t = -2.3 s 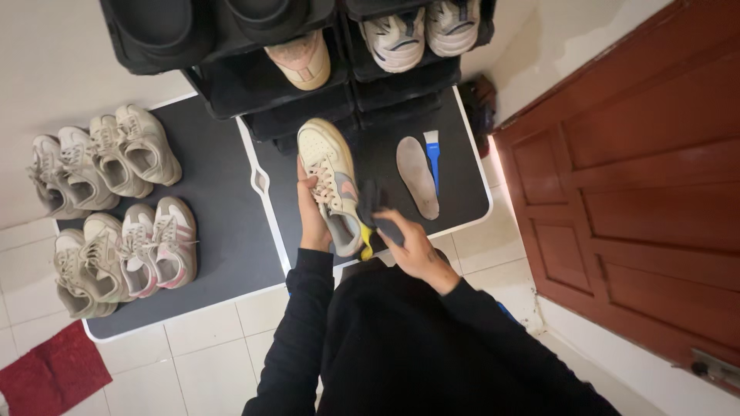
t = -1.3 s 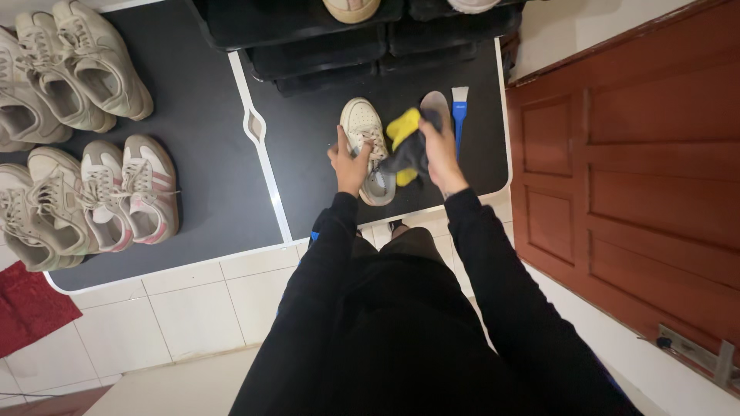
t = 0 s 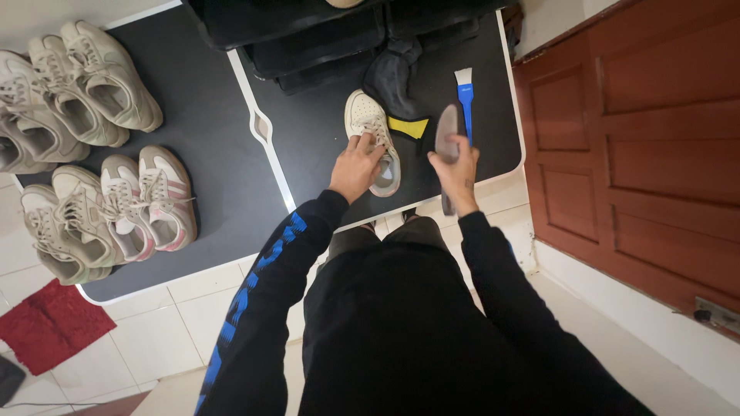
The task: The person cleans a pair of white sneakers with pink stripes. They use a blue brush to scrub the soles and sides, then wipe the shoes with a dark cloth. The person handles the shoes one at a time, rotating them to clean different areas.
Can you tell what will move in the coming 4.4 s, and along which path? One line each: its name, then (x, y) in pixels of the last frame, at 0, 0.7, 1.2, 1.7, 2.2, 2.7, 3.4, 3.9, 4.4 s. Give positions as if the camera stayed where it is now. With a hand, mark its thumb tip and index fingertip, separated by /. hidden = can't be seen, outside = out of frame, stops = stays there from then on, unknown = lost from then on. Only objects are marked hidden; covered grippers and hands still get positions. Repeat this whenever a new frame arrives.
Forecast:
cream sneaker with pink and grey panels: (372, 141) (368, 140) (366, 142) (363, 149) (362, 152) stops
grey insole: (446, 148) (391, 192) (382, 178) (380, 175) (380, 178) (379, 176) (382, 184) stops
right hand: (433, 156)/(450, 136) (393, 210)/(404, 190) (390, 193)/(396, 187) (382, 182)/(389, 182) (391, 187)/(399, 188) (376, 179)/(383, 177) (386, 199)/(396, 189) (378, 208)/(399, 170) (384, 201)/(403, 184)

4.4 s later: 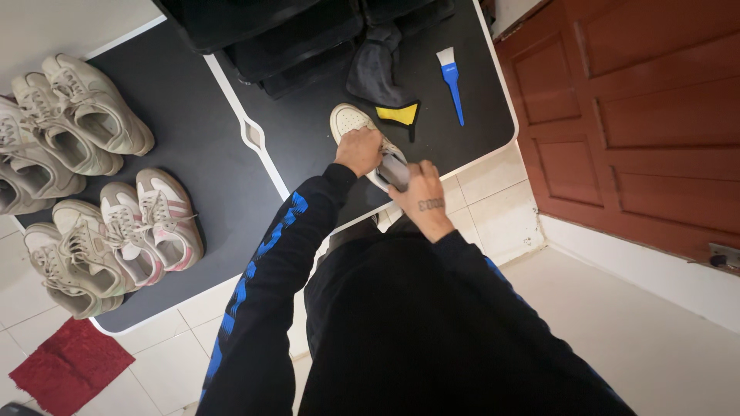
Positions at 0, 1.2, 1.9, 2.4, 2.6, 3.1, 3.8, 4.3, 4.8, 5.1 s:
cream sneaker with pink and grey panels: (369, 146) (369, 146) (368, 146) (366, 146) (366, 146) (368, 145) (368, 141) (371, 145) (379, 149) (363, 120)
left hand: (377, 155)/(374, 145) (377, 152)/(375, 146) (377, 152)/(374, 146) (375, 154)/(374, 148) (377, 153)/(374, 146) (375, 150)/(374, 145) (378, 151)/(376, 148) (393, 180)/(348, 154) (383, 181)/(363, 168) (374, 179)/(339, 158)
right hand: (392, 188)/(408, 168) (391, 183)/(402, 162) (392, 191)/(395, 175) (389, 179)/(389, 179) (394, 180)/(392, 179) (393, 205)/(396, 189) (386, 196)/(385, 165) (397, 162)/(407, 132) (406, 167)/(404, 159) (411, 161)/(403, 134)

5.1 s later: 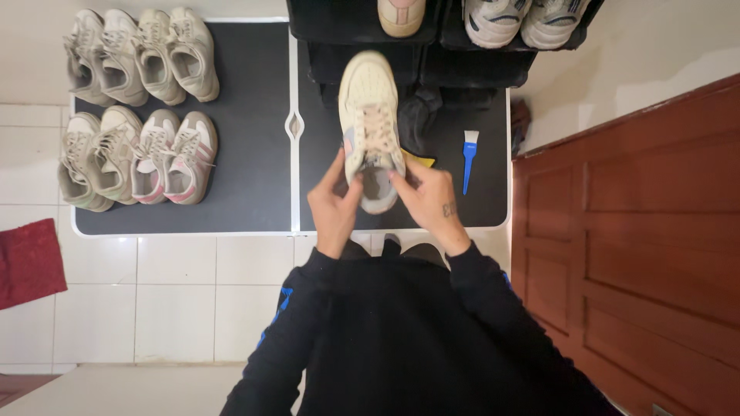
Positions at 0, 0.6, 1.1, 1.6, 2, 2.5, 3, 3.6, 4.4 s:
cream sneaker with pink and grey panels: (371, 131) (338, 15) outside outside outside outside stops
cream sneaker with pink heel: (401, 16) (401, 16) (401, 16) outside outside outside stops
dark grey and yellow cloth: (419, 125) (419, 125) (419, 125) (419, 125) (419, 125) (419, 125) (432, 107) (418, 130) (366, 173)
blue brush: (469, 157) (469, 157) (469, 157) (469, 157) (469, 157) (469, 157) (488, 139) (482, 148) (277, 162)
left hand: (359, 175)/(341, 149) (327, 60)/(295, 22) (339, 9)/outside outside outside (369, 105)/(366, 95) (429, 157)/(442, 128) (390, 148)/(398, 137) (280, 177)/(280, 174)
right hand: (392, 172)/(395, 152) (353, 27)/(361, 37) outside outside outside (486, 103)/(497, 93) (479, 170)/(487, 171) (478, 187)/(483, 183) (290, 189)/(299, 184)

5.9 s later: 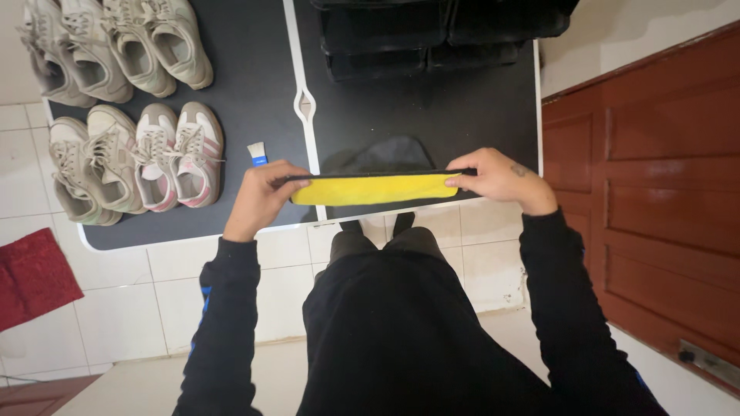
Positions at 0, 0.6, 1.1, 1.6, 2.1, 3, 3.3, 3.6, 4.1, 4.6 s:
dark grey and yellow cloth: (376, 179) (376, 170) (374, 173) (332, 189) (356, 163) (540, 213) (392, 191) (469, 167) (603, 239) (533, 113)
left hand: (304, 181)/(306, 172) (327, 193)/(328, 184) (333, 169)/(322, 161) (285, 187)/(271, 179) (370, 150)/(342, 131) (503, 198)/(513, 207) (413, 176)/(377, 163) (508, 162)/(495, 131) (596, 224)/(595, 221) (339, 173)/(320, 167)
right hand: (451, 181)/(448, 178) (430, 174)/(423, 158) (402, 152)/(422, 140) (369, 171)/(381, 150) (394, 179)/(403, 171) (537, 216)/(521, 199) (436, 213)/(421, 201) (510, 204)/(508, 198) (633, 203)/(633, 198) (563, 149)/(567, 144)

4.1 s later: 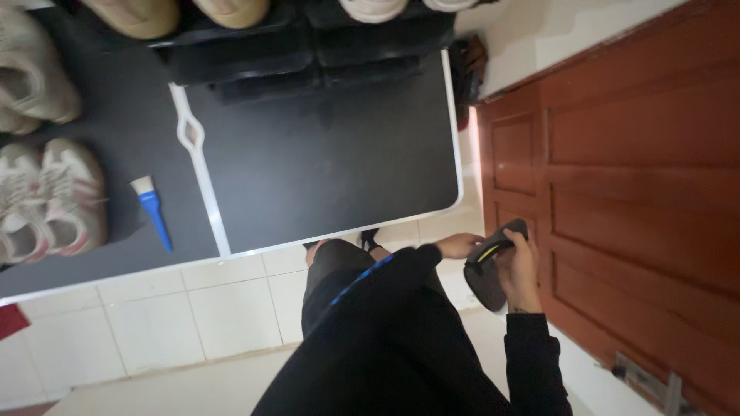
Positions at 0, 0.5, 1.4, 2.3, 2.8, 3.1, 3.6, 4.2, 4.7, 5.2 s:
dark grey and yellow cloth: (495, 263) (419, 131) (435, 133) stops
blue brush: (151, 208) (151, 208) (221, 176) (436, 153) stops
white sneaker with pink stripes: (21, 202) (21, 202) (21, 202) (21, 202) (21, 202) (21, 202) (32, 213) (120, 190) (258, 166) (292, 166)
white sneaker with pink stripes: (73, 196) (73, 196) (73, 196) (73, 196) (73, 196) (73, 196) (62, 207) (161, 184) (299, 162) (326, 169)
left hand: (491, 245)/(496, 240) (209, 214)/(186, 210) (236, 201)/(234, 202) (293, 196)/(276, 175) (126, 237)/(102, 220) (75, 245)/(56, 232) (40, 254)/(28, 258) (128, 236)/(122, 224) (253, 209)/(240, 195) (298, 207)/(273, 199)
right hand: (510, 232)/(511, 225) (440, 175)/(450, 167) (355, 188)/(354, 180) (379, 150)/(384, 136) (168, 204)/(168, 172) (115, 206)/(128, 179) (79, 231)/(104, 201) (190, 206)/(192, 181) (317, 183)/(323, 159) (343, 189)/(349, 174)

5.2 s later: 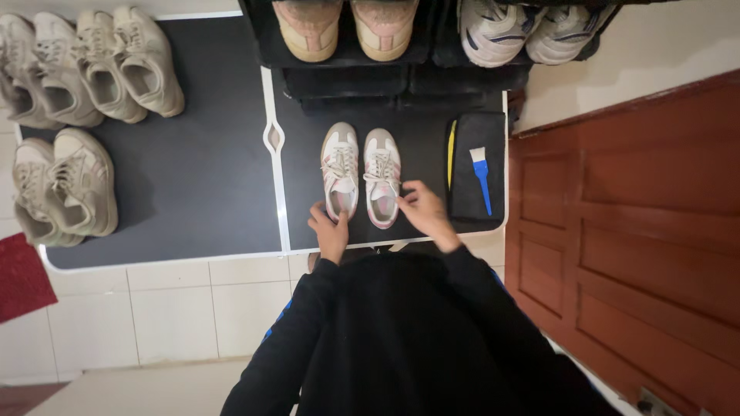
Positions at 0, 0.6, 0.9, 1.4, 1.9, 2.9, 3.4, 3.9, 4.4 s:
blue brush: (481, 177) (481, 177) (481, 177) (486, 169) (486, 172) (407, 185) (370, 228) (413, 187) (452, 193)
white sneaker with pink stripes: (383, 177) (429, 176) (429, 176) (413, 172) (409, 186) (309, 254) (282, 243) (320, 250) (404, 243)
left hand: (343, 211)/(320, 200) (379, 213)/(373, 204) (396, 212)/(393, 200) (408, 210)/(401, 201) (395, 211)/(387, 199) (341, 241)/(340, 223) (324, 234)/(328, 214) (341, 239)/(341, 220) (373, 244)/(376, 228)
right hand: (394, 198)/(400, 185) (572, 381)/(515, 365) (565, 362)/(497, 345) (486, 189)/(501, 174) (492, 184)/(485, 174) (394, 197)/(389, 189) (357, 240)/(349, 231) (400, 203)/(397, 194) (453, 198)/(447, 190)

